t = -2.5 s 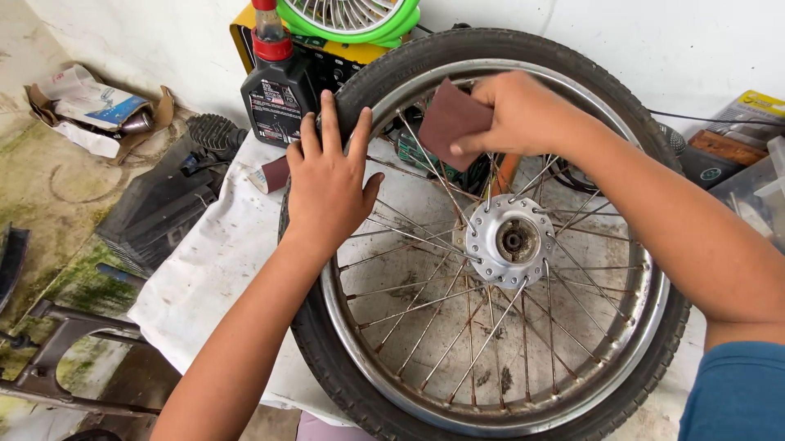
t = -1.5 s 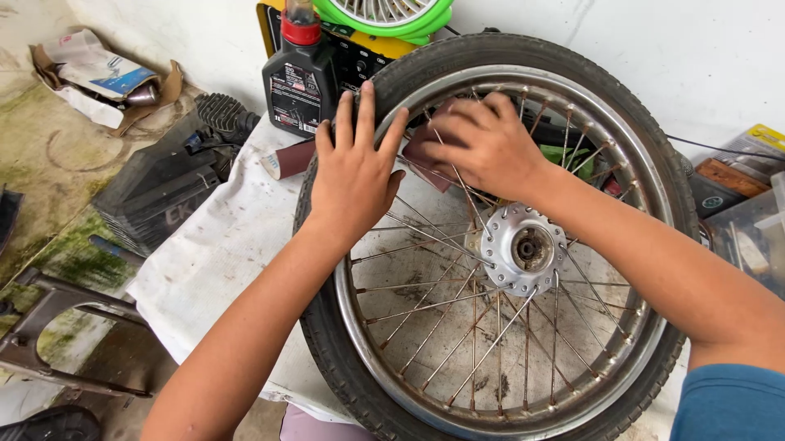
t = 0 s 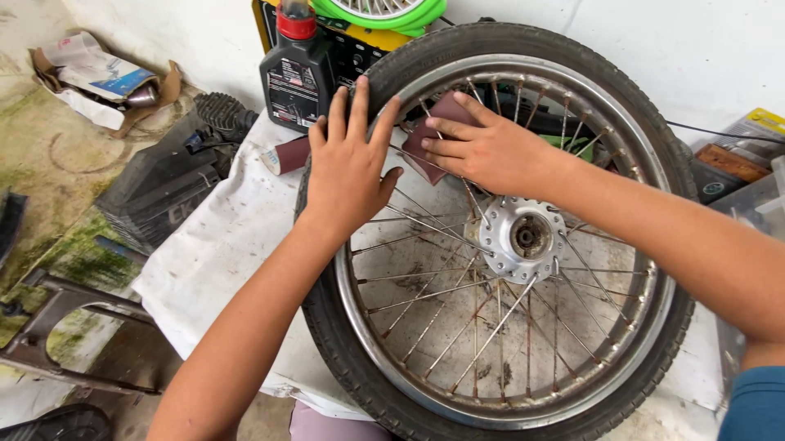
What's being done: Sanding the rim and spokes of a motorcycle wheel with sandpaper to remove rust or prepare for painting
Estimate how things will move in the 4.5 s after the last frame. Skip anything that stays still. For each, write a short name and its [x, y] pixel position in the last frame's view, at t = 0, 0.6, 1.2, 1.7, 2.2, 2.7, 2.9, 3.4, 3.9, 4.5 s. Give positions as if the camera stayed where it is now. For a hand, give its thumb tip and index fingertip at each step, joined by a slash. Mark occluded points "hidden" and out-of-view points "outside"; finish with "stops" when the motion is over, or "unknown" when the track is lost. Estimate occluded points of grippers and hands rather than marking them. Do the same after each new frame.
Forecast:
reddish-brown sandpaper piece: [438, 137] [445, 142] [529, 152] [434, 159] [419, 151] [456, 170] [434, 144] [464, 172] [515, 163] [538, 188]
left hand: [398, 170]/[396, 99] [399, 175]/[396, 105] [385, 149]/[386, 95] [369, 175]/[345, 111] [363, 182]/[344, 116] [361, 182]/[341, 115] [364, 183]/[349, 120] [363, 186]/[348, 126] stops
right hand: [462, 166]/[427, 153] [458, 166]/[438, 159] [568, 152]/[533, 119] [400, 165]/[434, 119] [401, 172]/[427, 140] [429, 167]/[473, 144] [395, 140]/[429, 106] [436, 181]/[464, 132] [502, 155]/[520, 130] [532, 169]/[516, 141]

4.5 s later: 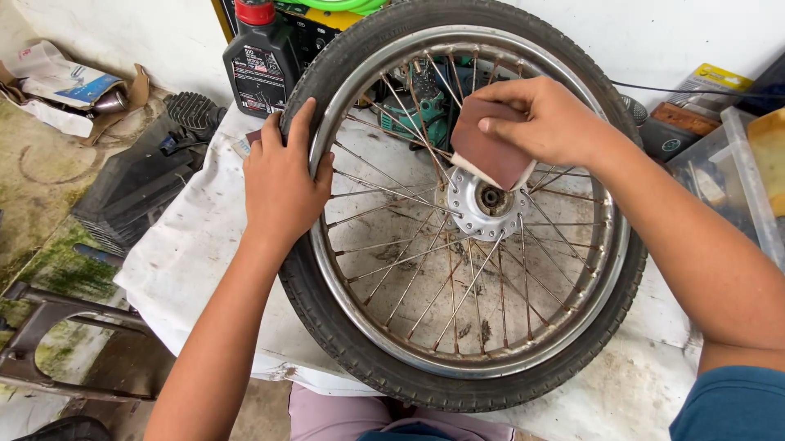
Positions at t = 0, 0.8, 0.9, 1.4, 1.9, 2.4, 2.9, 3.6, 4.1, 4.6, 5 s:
reddish-brown sandpaper piece: [491, 145] [489, 168] [488, 165] [494, 163] [473, 144] [484, 149] [486, 165] [346, 211] [374, 198] [353, 206] [349, 208]
left hand: [328, 157]/[309, 101] [328, 159]/[308, 102] [328, 157]/[308, 102] [328, 157]/[307, 102] [328, 157]/[310, 103] [329, 158]/[313, 104] [329, 158]/[311, 104] [378, 248]/[397, 232] [402, 234]/[414, 204] [365, 246]/[384, 214] [379, 242]/[388, 214]
right hand: [483, 126]/[467, 102] [458, 152]/[457, 146] [458, 148]/[449, 148] [456, 161]/[461, 153] [432, 146]/[438, 137] [442, 151]/[450, 138] [458, 162]/[467, 151] [512, 165]/[516, 151] [549, 165]/[552, 169] [548, 180]/[551, 179] [538, 182]/[543, 183]

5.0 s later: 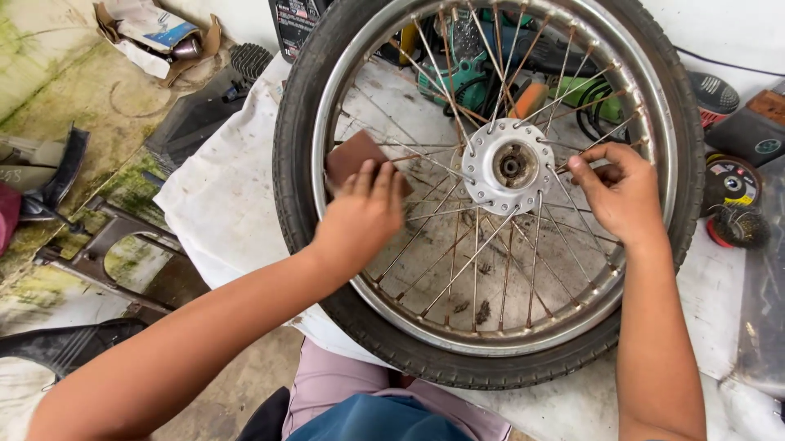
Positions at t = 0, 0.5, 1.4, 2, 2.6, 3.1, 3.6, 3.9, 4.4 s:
reddish-brown sandpaper piece: [358, 162] [366, 154] [383, 161] [321, 159] [409, 193] [408, 187] [400, 195] [447, 194] [437, 217]
left hand: [384, 202]/[397, 174] [374, 189]/[407, 162] [420, 183]/[420, 193] [347, 190]/[350, 195] [435, 224]/[451, 209] [442, 209]/[450, 191] [432, 213]/[445, 193] [431, 205]/[448, 190] [413, 207]/[438, 199]
right hand: [570, 162]/[577, 165] [575, 164]/[578, 165] [570, 162]/[576, 164] [573, 169]/[578, 169] [562, 171]/[569, 170] [555, 180]/[561, 176] stops

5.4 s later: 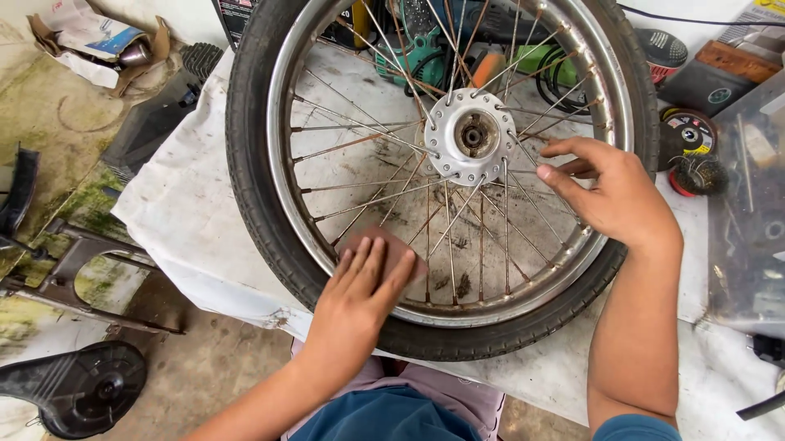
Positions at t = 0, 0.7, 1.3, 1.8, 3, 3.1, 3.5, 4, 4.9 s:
reddish-brown sandpaper piece: [388, 254] [385, 215] [365, 242] [417, 223] [402, 187] [399, 187] [360, 244] [394, 200] [406, 188]
spoked motorcycle wheel with tire: [456, 142] [454, 143] [459, 146] [459, 155] stops
left hand: [386, 287]/[409, 254] [414, 241]/[431, 209] [379, 280]/[402, 248] [412, 240]/[422, 215] [428, 217]/[453, 186] [423, 220]/[452, 186] [381, 277]/[403, 248] [407, 236]/[445, 206] [432, 244]/[447, 204]
right hand: [540, 173]/[540, 158] [523, 182]/[523, 166] [537, 195]/[532, 177] [547, 197]/[545, 177] [556, 215]/[550, 190] [558, 213]/[553, 189] [549, 220]/[544, 192] [552, 222]/[547, 194] [571, 223]/[566, 193]

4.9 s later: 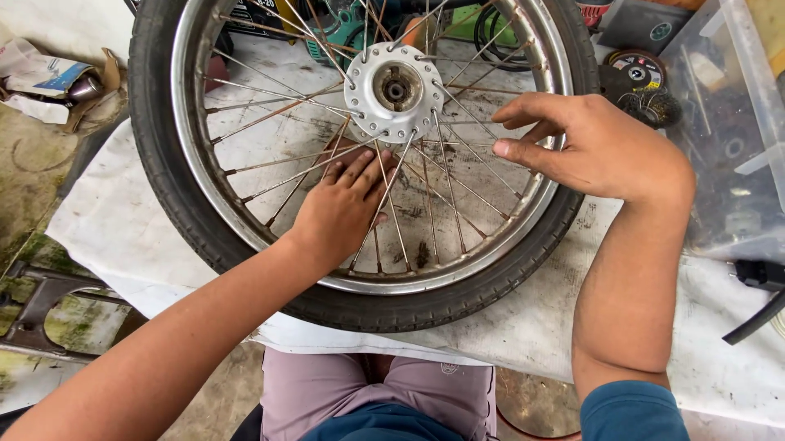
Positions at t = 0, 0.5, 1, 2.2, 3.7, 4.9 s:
reddish-brown sandpaper piece: [347, 159] [355, 206] hidden [332, 226] [349, 167] [419, 233]
spoked motorcycle wheel with tire: [378, 104] [375, 104] [378, 101] [377, 102] [333, 90] [356, 99]
left hand: [384, 214]/[395, 171] [326, 244]/[370, 207] [357, 203]/[367, 152] [332, 265]/[352, 225] [193, 5]/outside [209, 15]/outside
right hand: [502, 151]/[496, 124] [495, 155]/[488, 125] [464, 139]/[463, 114] [459, 132]/[460, 114] [374, 202]/[351, 152] [439, 268]/[419, 224]

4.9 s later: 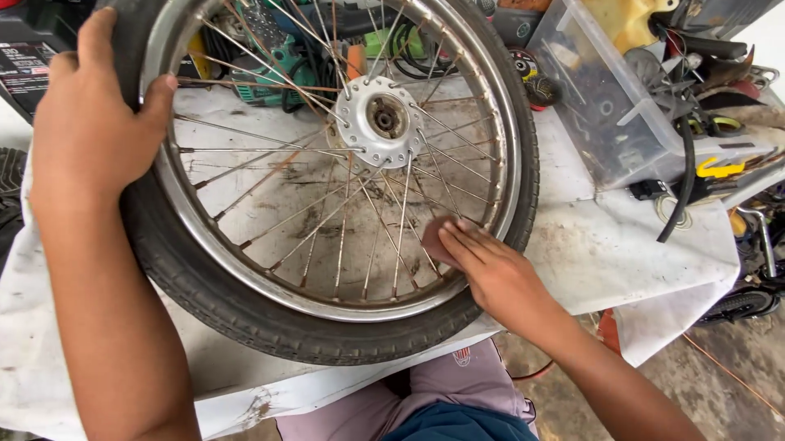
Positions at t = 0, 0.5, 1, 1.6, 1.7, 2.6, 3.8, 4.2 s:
reddish-brown sandpaper piece: [442, 240] [425, 206] [412, 193] [405, 173] [408, 182] [420, 208] [409, 207] [404, 197]
left hand: [169, 81]/[107, 15] [267, 151]/[249, 69] [327, 228]/[328, 169] [331, 232]/[333, 172] [329, 229]/[331, 171] [328, 225]/[329, 170] [317, 217]/[313, 162] [319, 219]/[315, 160]
right hand: [468, 264]/[443, 232] [440, 244]/[415, 206] [438, 229]/[408, 190] [432, 222]/[391, 149] [446, 229]/[397, 176] [449, 237]/[415, 207] [437, 233]/[407, 200] [437, 225]/[398, 191]

